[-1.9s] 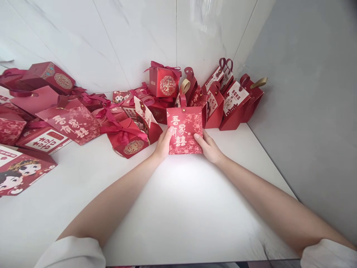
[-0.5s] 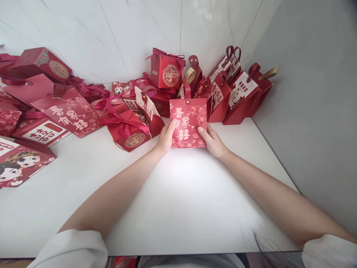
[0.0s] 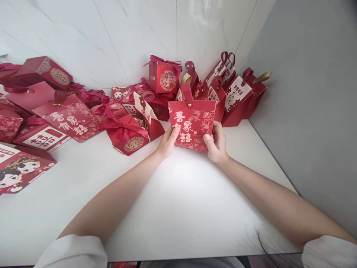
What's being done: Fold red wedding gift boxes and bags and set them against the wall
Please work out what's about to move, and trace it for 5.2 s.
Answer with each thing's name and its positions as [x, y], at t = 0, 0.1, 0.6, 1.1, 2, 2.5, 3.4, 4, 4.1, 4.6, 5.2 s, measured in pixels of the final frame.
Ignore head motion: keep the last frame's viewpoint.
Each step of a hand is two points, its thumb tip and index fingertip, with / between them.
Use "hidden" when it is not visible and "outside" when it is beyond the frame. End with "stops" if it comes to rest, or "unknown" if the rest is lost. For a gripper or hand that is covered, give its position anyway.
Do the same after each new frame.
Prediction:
left hand: [176, 126]/[185, 123] [174, 124]/[184, 123] [192, 154]/[178, 113] [191, 147]/[184, 117] stops
right hand: [206, 135]/[204, 123] [207, 137]/[201, 124] [189, 146]/[187, 134] [199, 140]/[191, 120] [196, 137]/[192, 117] stops

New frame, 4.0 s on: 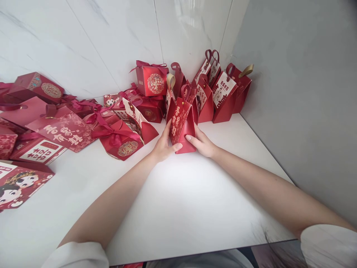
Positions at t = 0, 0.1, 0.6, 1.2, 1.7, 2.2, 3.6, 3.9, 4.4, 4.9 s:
red floral gift bag with ribbon loop: [183, 127] [183, 127] [183, 126] [183, 126] [183, 126] [183, 127] [172, 121] [177, 121] [177, 126] [175, 129]

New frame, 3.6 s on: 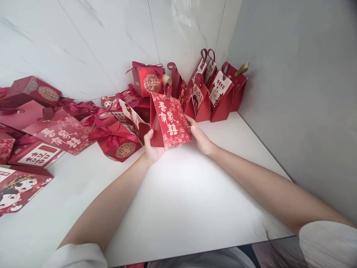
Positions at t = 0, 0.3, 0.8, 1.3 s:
red floral gift bag with ribbon loop: [169, 121] [174, 121] [174, 126] [172, 129]
left hand: [152, 127]/[169, 124] [161, 127]/[169, 122] [160, 125]/[174, 121] [162, 127]/[177, 128]
right hand: [191, 126]/[183, 114] [188, 129]/[186, 110] [187, 156]/[190, 114] [178, 158]/[181, 124]

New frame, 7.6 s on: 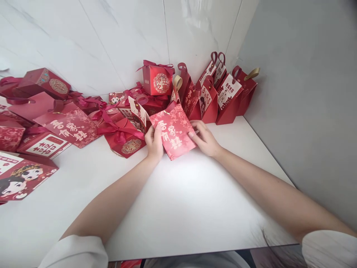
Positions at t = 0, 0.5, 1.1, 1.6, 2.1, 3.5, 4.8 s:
red floral gift bag with ribbon loop: [173, 131] [187, 131] stops
left hand: [159, 125]/[162, 125] [186, 139]/[181, 128] [187, 140]/[181, 129] [187, 141]/[181, 130] [186, 140]/[181, 130] [187, 139]/[181, 129] [186, 139]/[172, 119]
right hand: [190, 133]/[188, 127] [192, 130]/[193, 125] [192, 129]/[192, 125] [192, 129]/[191, 125] [191, 129]/[191, 124] [192, 128]/[191, 124] [189, 143]/[194, 117]

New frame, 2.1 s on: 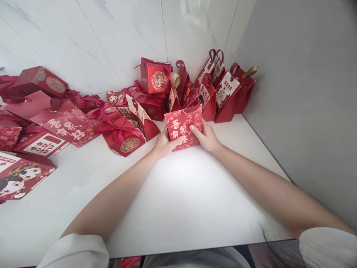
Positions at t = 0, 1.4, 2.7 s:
left hand: [184, 139]/[179, 128] [185, 137]/[179, 127] [185, 137]/[170, 117]
right hand: [189, 127]/[189, 123] [190, 126]/[190, 123] [187, 142]/[192, 115]

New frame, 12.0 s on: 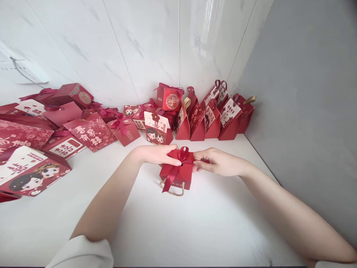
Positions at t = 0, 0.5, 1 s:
red gift box with bow and gold handle: [177, 170] [182, 164] [183, 166]
left hand: [184, 165]/[179, 158] [190, 159]/[184, 154] unknown
right hand: [194, 165]/[198, 171] [183, 179]/[186, 179] [180, 185]/[179, 192]

